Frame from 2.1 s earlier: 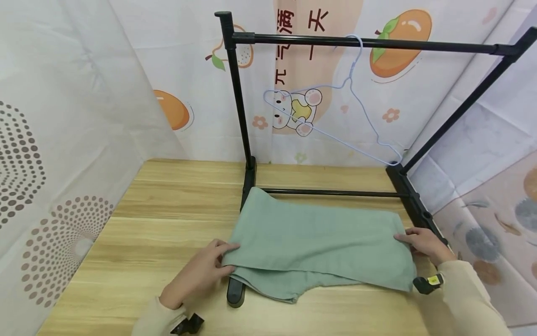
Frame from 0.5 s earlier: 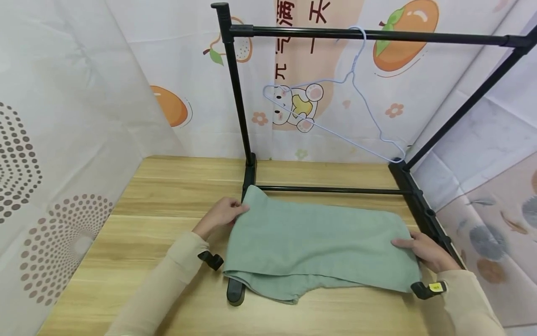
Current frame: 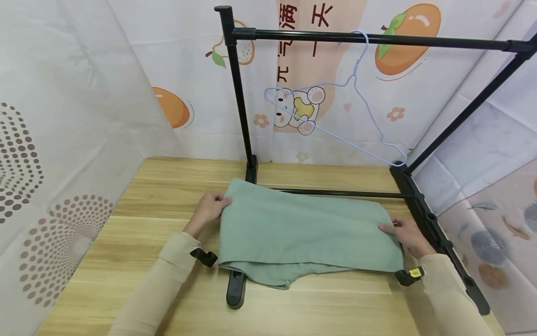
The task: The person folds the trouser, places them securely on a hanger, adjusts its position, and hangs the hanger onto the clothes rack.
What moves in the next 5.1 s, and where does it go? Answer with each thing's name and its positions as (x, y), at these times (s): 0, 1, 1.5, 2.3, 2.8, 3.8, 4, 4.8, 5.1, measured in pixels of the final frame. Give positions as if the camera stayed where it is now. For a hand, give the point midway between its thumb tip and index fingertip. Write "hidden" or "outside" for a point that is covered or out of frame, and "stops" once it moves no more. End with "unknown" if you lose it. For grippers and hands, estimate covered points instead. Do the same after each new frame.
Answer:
green trousers: (307, 233) (309, 243) (310, 242) (316, 238) stops
left hand: (225, 205) (223, 261) (228, 208) (238, 192) (237, 222) (232, 245) (232, 249) (227, 259) (228, 259)

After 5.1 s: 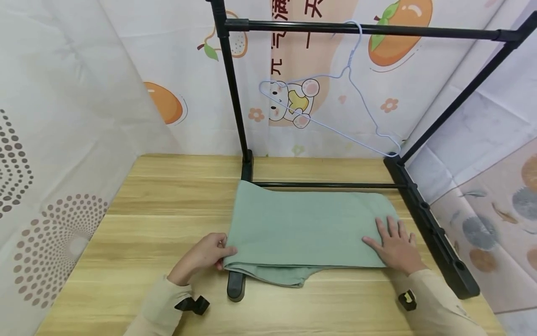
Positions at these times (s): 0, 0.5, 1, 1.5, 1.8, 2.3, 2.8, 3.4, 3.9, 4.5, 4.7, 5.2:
left hand: (226, 254) (232, 246) (236, 220) (226, 218) (225, 224) (231, 233) (228, 235) (226, 230) (226, 229) stops
right hand: (370, 230) (388, 223) (386, 220) (384, 219) (380, 216) (327, 232) (360, 227) (358, 229) (327, 220) (303, 216) (336, 214) (342, 226)

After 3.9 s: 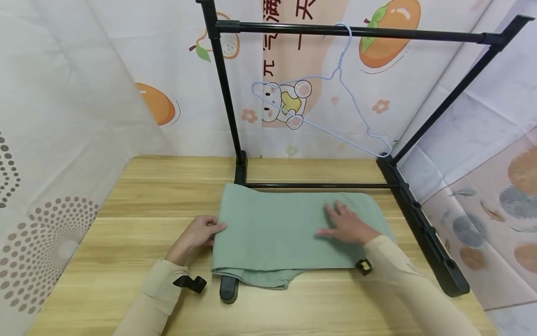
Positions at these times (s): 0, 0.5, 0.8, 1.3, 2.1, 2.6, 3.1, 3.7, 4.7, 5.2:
right hand: (320, 221) (297, 216) (329, 214) (335, 227) (335, 223) (338, 193) (345, 150) (350, 120) (346, 82) (330, 69)

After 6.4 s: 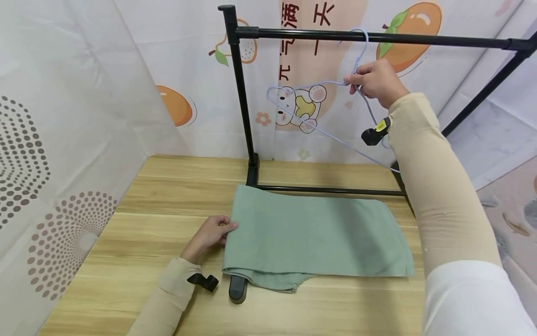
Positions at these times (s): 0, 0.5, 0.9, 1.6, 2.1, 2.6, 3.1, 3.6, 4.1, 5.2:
green trousers: (315, 236) (314, 236) (314, 236) (314, 236) (315, 235) (314, 236) (314, 235) (314, 236) (314, 235) (326, 236)
light blue wire hanger: (343, 114) (345, 109) (350, 99) (342, 136) (340, 173) (331, 204) (326, 216) (303, 221) (285, 227) (280, 235)
left hand: (233, 229) (233, 229) (233, 228) (233, 227) (234, 227) (233, 226) (233, 226) (233, 226) (233, 225) (274, 225)
right hand: (345, 79) (350, 71) (358, 62) (353, 109) (349, 145) (342, 180) (338, 195) (318, 201) (301, 207) (293, 215)

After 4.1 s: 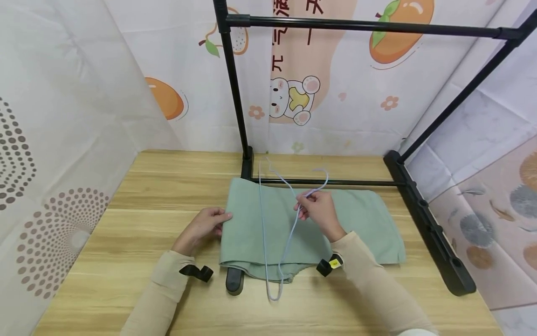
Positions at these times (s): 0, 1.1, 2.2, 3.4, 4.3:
green trousers: (309, 227) (320, 228) stops
light blue wire hanger: (279, 219) (275, 227) (274, 229) stops
left hand: (228, 219) (269, 218) (275, 219) (260, 205) (261, 189)
right hand: (296, 200) (288, 208) (288, 210) (286, 215) (275, 212)

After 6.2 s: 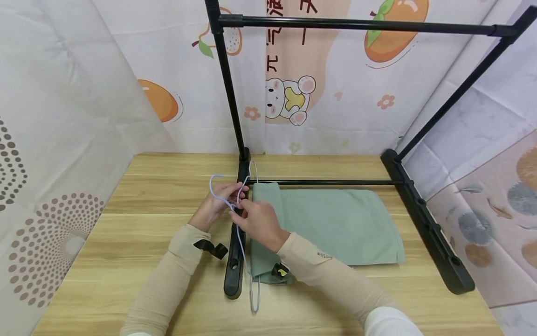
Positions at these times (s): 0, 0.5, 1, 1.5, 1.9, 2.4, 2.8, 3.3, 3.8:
green trousers: (322, 227) (322, 227) (322, 227) (322, 227) (321, 227) (319, 227) (313, 230) (277, 225) (287, 216)
light blue wire hanger: (244, 229) (243, 228) (241, 227) (240, 227) (239, 227) (237, 226) (239, 227) (240, 225) (232, 218)
left hand: (242, 188) (241, 190) (235, 191) (234, 191) (236, 190) (235, 188) (239, 187) (246, 186) (235, 179)
right hand: (232, 215) (230, 214) (259, 199) (279, 207) (275, 223) (264, 215) (257, 215) (268, 185) (305, 177)

